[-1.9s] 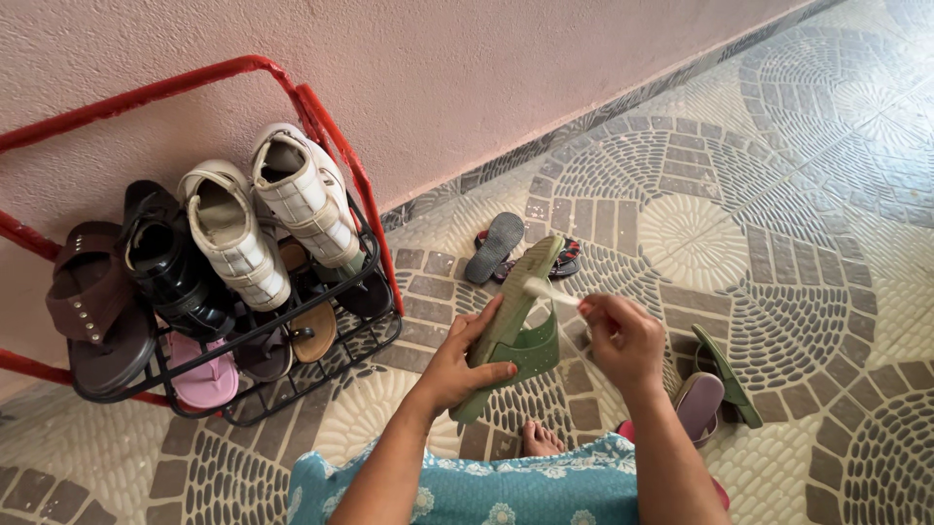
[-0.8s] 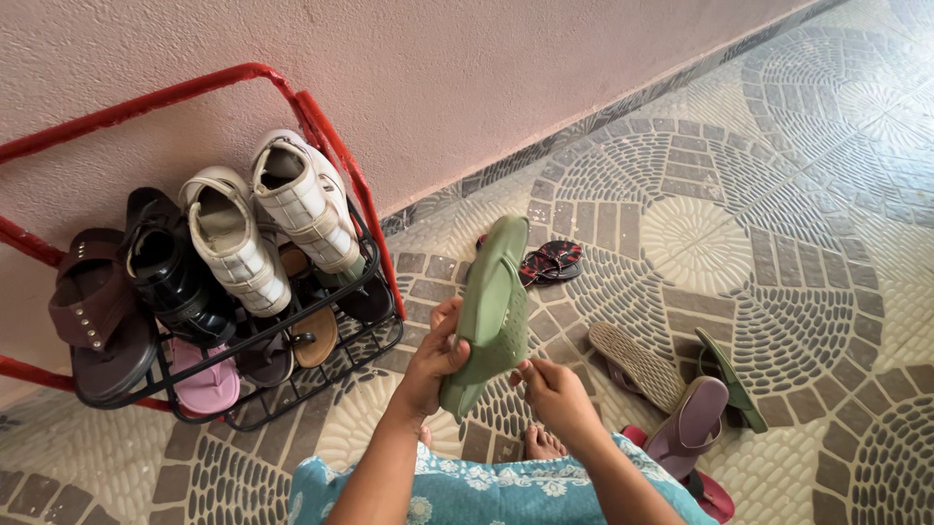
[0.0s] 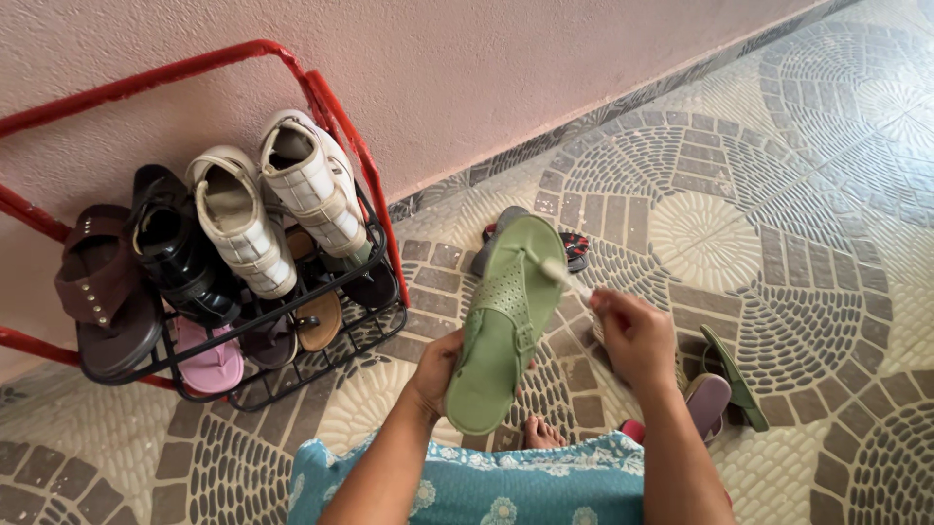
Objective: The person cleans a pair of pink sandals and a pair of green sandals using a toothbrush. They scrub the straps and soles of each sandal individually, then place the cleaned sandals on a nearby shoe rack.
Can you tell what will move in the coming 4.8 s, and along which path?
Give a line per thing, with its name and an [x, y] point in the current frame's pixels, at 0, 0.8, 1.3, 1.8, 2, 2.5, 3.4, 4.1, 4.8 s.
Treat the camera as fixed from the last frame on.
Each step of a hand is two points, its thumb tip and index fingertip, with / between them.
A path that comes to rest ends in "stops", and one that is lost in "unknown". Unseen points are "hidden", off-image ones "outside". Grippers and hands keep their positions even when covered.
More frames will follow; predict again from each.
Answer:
green thong sandal: [505, 322] [473, 301] [503, 307] [432, 271] [423, 278] [402, 288] [419, 293] [420, 296] [439, 288]
white and red toothbrush: [585, 295] [532, 360] [514, 336] [483, 382] [495, 371] [522, 343] [579, 335] [593, 327] [549, 327]
left hand: [470, 323]/[515, 332] [440, 303]/[482, 301] [480, 316]/[491, 293] [411, 294]/[420, 270] [408, 294]/[403, 270] [430, 299]/[403, 281] [423, 304]/[438, 275] [424, 300]/[441, 281] [435, 320]/[438, 293]
right hand: [590, 312]/[589, 305] [549, 369]/[539, 361] [523, 344]/[529, 350] [490, 390]/[496, 392] [502, 375]/[502, 367] [530, 361]/[529, 355] [550, 356]/[545, 326] [574, 329]/[563, 333] [518, 341]/[529, 319]

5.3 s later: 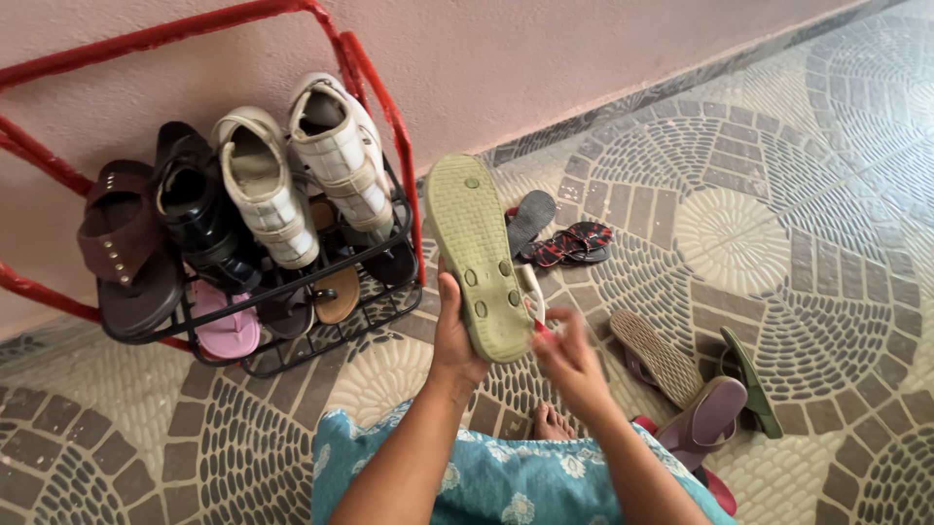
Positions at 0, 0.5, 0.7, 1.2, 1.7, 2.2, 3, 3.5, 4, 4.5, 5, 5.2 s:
green thong sandal: [476, 257] [514, 280] [542, 304] [541, 316] [542, 308] [532, 304] [469, 275] [534, 263] [566, 298] [560, 309] [520, 296] [511, 294]
white and red toothbrush: [539, 322] [546, 347] [609, 276] [590, 304] [639, 277] [596, 305] [536, 386] [602, 280] [650, 289] [639, 291] [601, 278] [576, 273]
left hand: [439, 279]/[471, 248] [471, 280]/[504, 260] [495, 292]/[530, 274] [508, 300]/[530, 285] [510, 304]/[528, 283] [491, 289]/[532, 290] [434, 275]/[476, 263] [543, 328]/[489, 273] [516, 316]/[501, 284] [533, 338]/[527, 285] [523, 325]/[521, 300] [507, 322]/[508, 300]
right hand: [537, 339]/[544, 323] [565, 348]/[561, 345] [619, 285]/[620, 292] [606, 312]/[607, 314] [659, 288]/[651, 296] [612, 311]/[608, 317] [553, 384]/[561, 383] [580, 304]/[590, 281] [614, 287]/[622, 290] [602, 290]/[598, 284] [573, 304]/[574, 270] [543, 302]/[549, 272]

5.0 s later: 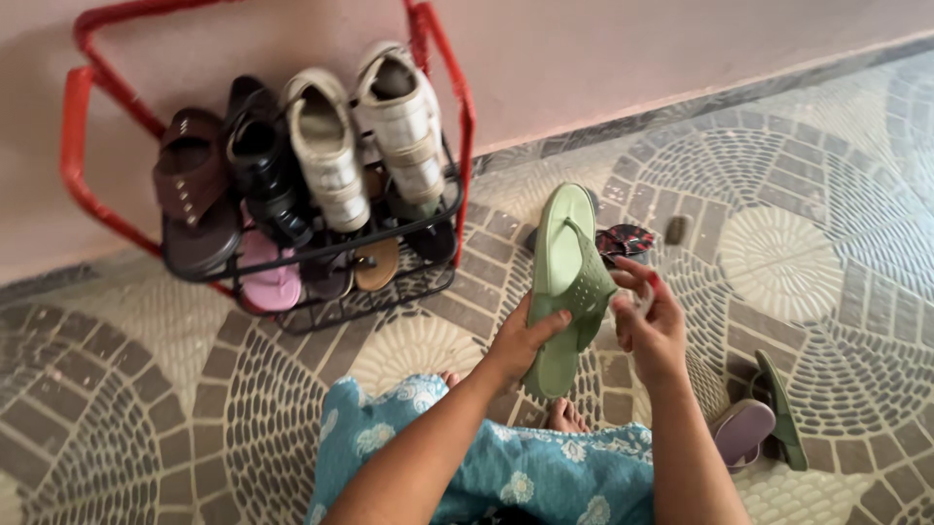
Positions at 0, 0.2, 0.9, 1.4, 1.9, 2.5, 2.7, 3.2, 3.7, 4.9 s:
green thong sandal: [565, 287] [555, 285] [532, 285] [560, 306] stops
green thong sandal: [781, 410] [781, 410] [781, 410] [781, 410] [781, 410] [781, 410] [781, 410] [784, 390] [777, 318] [541, 248]
white and red toothbrush: [652, 280] [626, 272] [627, 276] [633, 283] [632, 292] [547, 278] [550, 294] [552, 292] [596, 272] [598, 307]
left hand: [565, 317]/[564, 292] [549, 311]/[551, 291] [532, 333]/[523, 314] [526, 347]/[494, 331] [614, 321]/[610, 326] [546, 322]/[551, 319] [546, 335]/[551, 334] [549, 333]/[554, 331] [576, 318]/[574, 305] [498, 247]/[547, 254]
right hand: [620, 302]/[624, 268] [587, 297]/[597, 267] [600, 289]/[607, 272] [607, 297]/[609, 283] [615, 297]/[602, 289] [740, 410]/[744, 403] [725, 385]/[728, 384] [734, 406]/[741, 405] [687, 310]/[677, 294] [588, 321]/[590, 311]

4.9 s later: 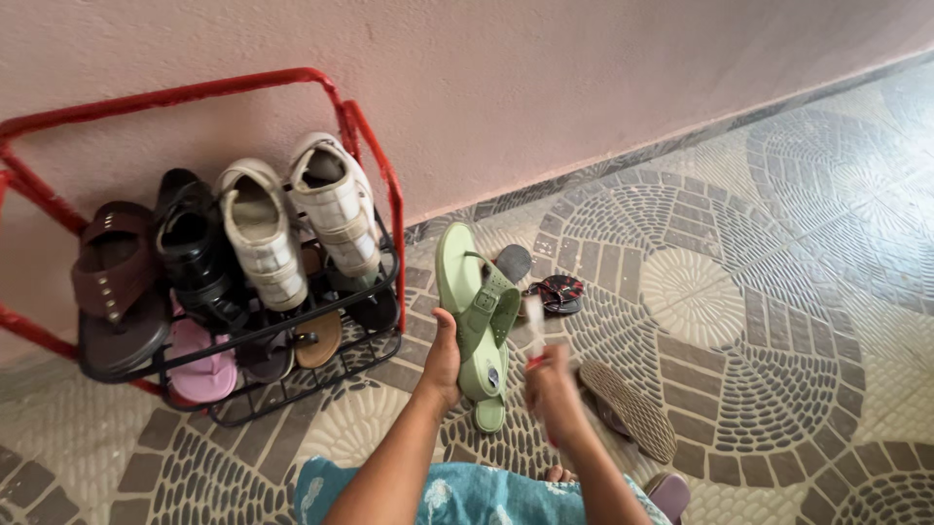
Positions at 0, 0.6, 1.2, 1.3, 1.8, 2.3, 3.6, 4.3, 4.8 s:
green thong sandal: [473, 311] [522, 314] [544, 329] [546, 330] [484, 299] [479, 294] [503, 284] stops
white and red toothbrush: [537, 354] [537, 341] [551, 316] [529, 322] [516, 349] [510, 381] [531, 380] [540, 383] [530, 377]
left hand: [436, 308]/[485, 308] [476, 320]/[503, 320] [496, 329]/[519, 335] [496, 330]/[522, 337] [434, 301]/[481, 301] [427, 298]/[485, 300] [446, 306]/[498, 301] stops
right hand: [530, 369]/[531, 360] [541, 364]/[544, 360] [552, 348]/[549, 350] [551, 354]/[548, 355] [536, 374]/[528, 369] [537, 394]/[530, 393] [538, 390]/[530, 365] [528, 385]/[531, 370] [527, 387]/[536, 372]

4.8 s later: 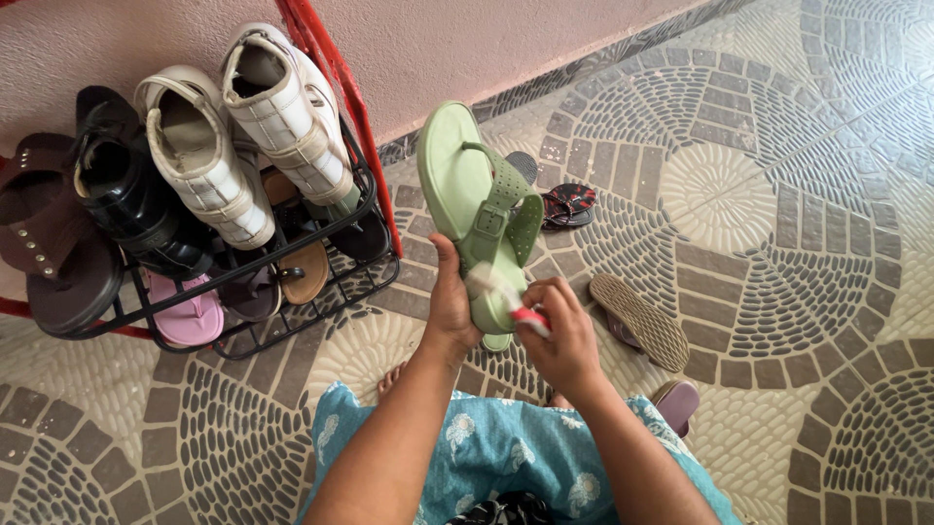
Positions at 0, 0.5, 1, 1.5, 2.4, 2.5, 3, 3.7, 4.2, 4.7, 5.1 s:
green thong sandal: [476, 216] [471, 220] [477, 217] [473, 216] [482, 218] [487, 218] [526, 203] [478, 184] [483, 184] [459, 185] [478, 183]
white and red toothbrush: [524, 314] [611, 267] [522, 311] [554, 291] [565, 256] [580, 259] [601, 259] [561, 281] [562, 285] [555, 311] [548, 293]
left hand: [432, 239]/[494, 229] [419, 237]/[497, 226] [429, 239]/[494, 229] [423, 236]/[502, 231] [428, 236]/[511, 227] [435, 239]/[509, 230] [531, 278]/[494, 228] [506, 271]/[469, 218] [500, 273]/[469, 220] [485, 270]/[464, 220] [503, 266]/[475, 217]
right hand: [521, 324]/[530, 308] [574, 281]/[571, 284] [517, 316]/[527, 299] [520, 304]/[516, 295] [528, 317]/[540, 276] [535, 304]/[550, 286] [551, 284]/[567, 274] [564, 294]/[562, 280] [563, 299]/[563, 287] [566, 316]/[564, 306] [564, 304]/[555, 294]

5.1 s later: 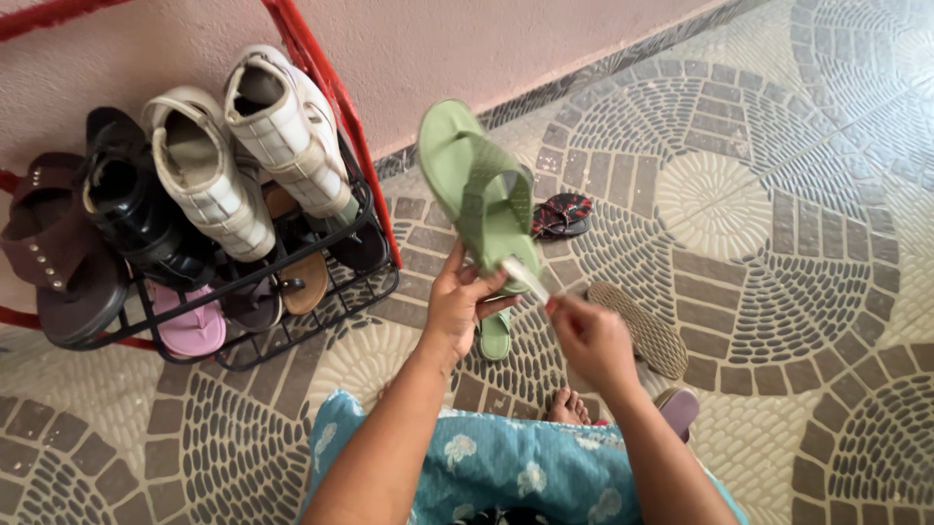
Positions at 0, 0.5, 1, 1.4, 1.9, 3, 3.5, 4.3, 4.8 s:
green thong sandal: [477, 194] [503, 230] [511, 245] [549, 275] [520, 231] [469, 248] [511, 270] [542, 300] [506, 279]
white and red toothbrush: [547, 299] [567, 292] [546, 320] [656, 255] [582, 284] [532, 323] [560, 306] [606, 259] [585, 278]
left hand: [503, 273]/[475, 227] [469, 275]/[495, 273] [467, 285]/[494, 293] [484, 304]/[512, 316] [537, 306]/[495, 252] [429, 251]/[500, 241] [469, 255]/[535, 265] [524, 282]/[548, 301] [517, 283]/[502, 260]
right hand: [563, 309]/[555, 300] [568, 300]/[561, 291] [563, 323]/[553, 322] [657, 269]/[655, 262] [541, 299]/[563, 285] [546, 328]/[545, 325] [584, 304]/[563, 308] [620, 267]/[614, 267] [596, 282]/[593, 280]

